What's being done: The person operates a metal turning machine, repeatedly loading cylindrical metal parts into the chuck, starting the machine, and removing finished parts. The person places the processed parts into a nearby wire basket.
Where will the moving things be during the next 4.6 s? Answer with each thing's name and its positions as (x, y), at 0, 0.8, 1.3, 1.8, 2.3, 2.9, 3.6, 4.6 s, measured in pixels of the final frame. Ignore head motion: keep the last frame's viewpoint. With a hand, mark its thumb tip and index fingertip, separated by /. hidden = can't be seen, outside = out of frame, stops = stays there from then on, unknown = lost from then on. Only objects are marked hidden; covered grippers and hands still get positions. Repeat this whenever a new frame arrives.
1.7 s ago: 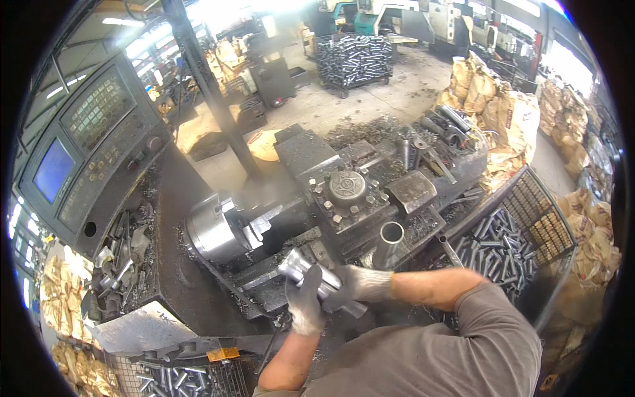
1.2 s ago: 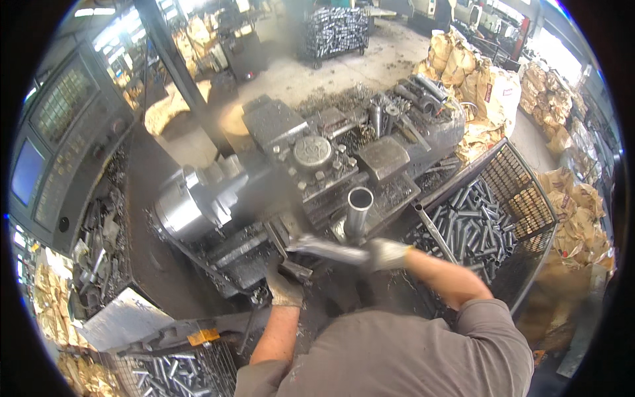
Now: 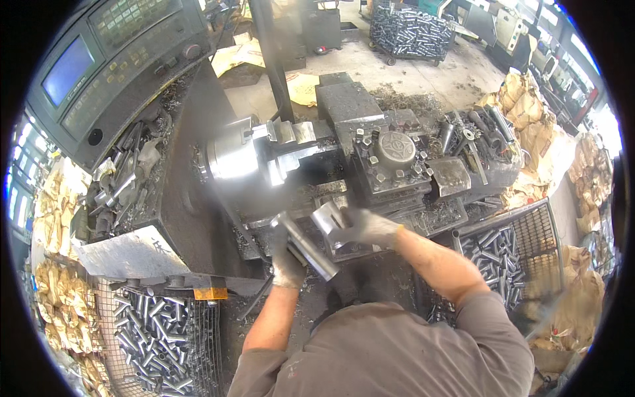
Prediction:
flared steel tube: (308, 248) (325, 127) (313, 130) (317, 134) (317, 134) (317, 134) hidden hidden
steel split sleeve half: (296, 252) (304, 145) hidden hidden hidden hidden hidden hidden
steel split sleeve half: (330, 222) (304, 136) hidden hidden hidden hidden hidden hidden
left hand: (278, 225)/(297, 219) (281, 267)/(281, 265) (207, 312)/(217, 311) (207, 306)/(212, 305) (195, 154)/(171, 129) (248, 187)/(238, 177) (500, 394)/(495, 389) outside
right hand: (330, 243)/(341, 231) (350, 145)/(340, 135) (329, 152)/(329, 141) (338, 132)/(332, 113) (383, 240)/(375, 221) (371, 266)/(363, 256) outside outside

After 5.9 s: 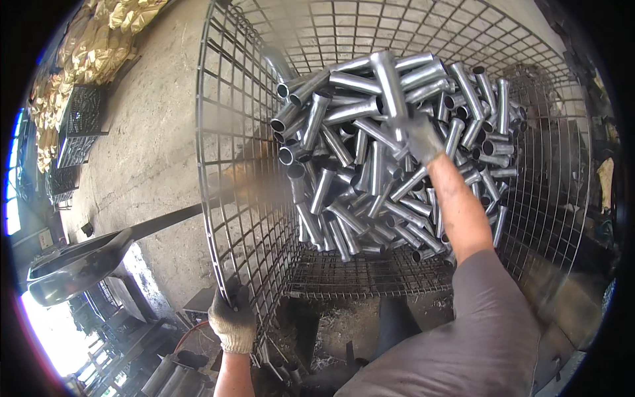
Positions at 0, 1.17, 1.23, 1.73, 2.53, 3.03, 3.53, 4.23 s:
flared steel tube: (391, 91) (356, 361) (351, 362) outside outside outside outside outside
flared steel tube: hidden hidden hidden (370, 237) outside outside outside outside
left hand: (241, 289)/(234, 280) (360, 350)/(364, 332) (354, 353)/(355, 339) (368, 395)/(357, 396) outside outside outside outside
right hand: (385, 119)/(382, 106) (388, 329)/(387, 310) (394, 297)/(395, 281) (376, 226)/(379, 222) outside outside outside outside

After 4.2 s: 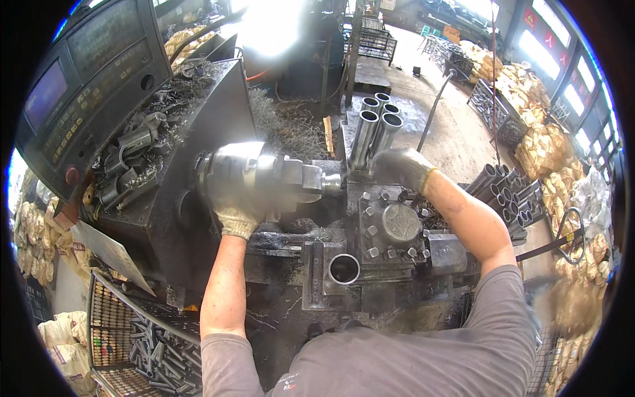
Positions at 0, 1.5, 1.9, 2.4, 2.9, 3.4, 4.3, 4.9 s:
flared steel tube: (342, 271) (342, 271) (342, 271) (342, 271) (307, 285) (283, 296) (330, 181) (318, 179)
flared steel tube: (328, 182) (314, 317) (319, 297) (391, 287) (396, 291) stops
steel split sleeve half: hidden (309, 318) (304, 311) (286, 308) (288, 306) (272, 298) (327, 187) hidden
steel split sleeve half: hidden (321, 308) (318, 300) (315, 290) (312, 284) (309, 277) (329, 174) hidden
left hand: (256, 185)/(237, 157) (303, 310)/(315, 287) (290, 292)/(297, 288) (255, 282)/(289, 280) (271, 276)/(292, 278) (249, 270)/(279, 266) (321, 256)/(319, 236) (170, 315)/(183, 319)
right hand: (370, 157)/(368, 159) (321, 328)/(311, 316) (325, 328)/(326, 315) (376, 300)/(389, 286) (326, 320)/(317, 312) (307, 294)/(314, 285) (353, 198)/(343, 183) (328, 199)/(330, 189)

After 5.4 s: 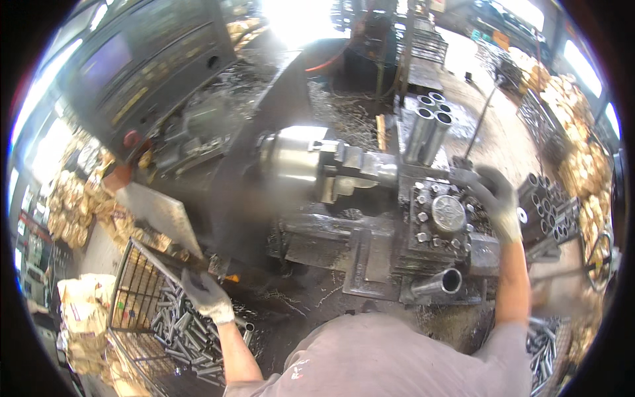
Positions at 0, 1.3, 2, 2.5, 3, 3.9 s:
flared steel tube: (436, 284) (436, 284) (419, 284) hidden hidden hidden
left hand: (203, 271)/(188, 269) (176, 115)/(155, 99) (308, 358)/(302, 351) outside outside outside
right hand: (474, 187)/(477, 172) (474, 300)/(476, 290) (417, 298)/(421, 277) outside unknown

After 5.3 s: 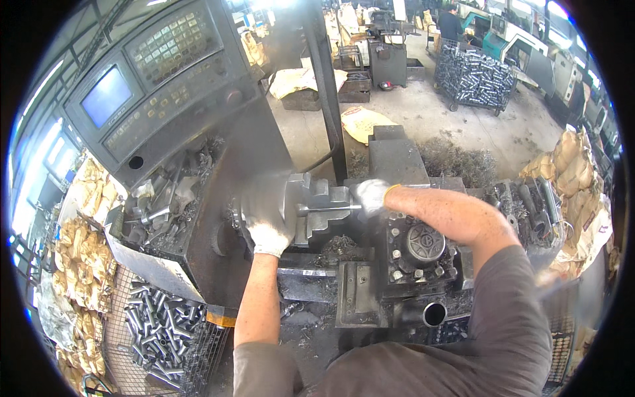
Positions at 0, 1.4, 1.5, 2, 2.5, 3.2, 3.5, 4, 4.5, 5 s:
flared steel tube: (351, 198) (439, 245) (402, 285) (370, 329) (357, 306) hidden hidden hidden hidden hidden
flared steel tube: (423, 314) (423, 314) (423, 314) (423, 314) (423, 314) (423, 314) (390, 332) (312, 319) (358, 195) (361, 207)
steel split sleeve half: hidden hidden hidden (373, 334) (362, 316) (334, 320) (337, 338) (306, 313) (342, 195) hidden
steel split sleeve half: hidden hidden hidden (376, 333) (370, 312) (364, 303) (364, 303) (355, 294) (343, 182) hidden
left hand: (291, 208)/(277, 180) (303, 230)/(287, 189) (336, 279)/(326, 221) (310, 128)/(300, 125) (366, 297)/(368, 296) (329, 298)/(343, 299) (331, 310)/(352, 315) (302, 287)/(317, 286) (286, 297)/(296, 283) (232, 334)/(235, 330)
right hand: (367, 222)/(366, 202) (406, 254)/(441, 206) (376, 305)/(402, 257) (349, 352)/(372, 329) (358, 336)/(371, 314) (480, 356)/(497, 341) (385, 328)/(394, 305) (351, 309)/(360, 297) (389, 214)/(382, 185) (382, 224)/(379, 208)

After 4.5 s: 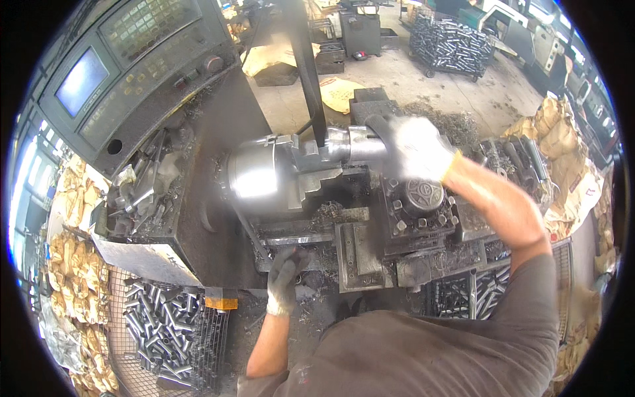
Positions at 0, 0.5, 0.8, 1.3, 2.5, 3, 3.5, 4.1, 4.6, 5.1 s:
flared steel tube: (357, 146) (355, 165) (347, 162) (335, 156) (338, 173) hidden hidden hidden hidden hidden
left hand: (288, 264)/(296, 249) (234, 315)/(237, 311) (216, 316)/(225, 313) (217, 309)/(225, 312) (225, 160)/(199, 137) outside outside outside outside outside
right hand: (388, 167)/(378, 138) (377, 182)/(372, 167) (367, 182)/(367, 165) (357, 175)/(340, 151) (441, 101)/(430, 75) (211, 302)/(191, 293) outside unknown

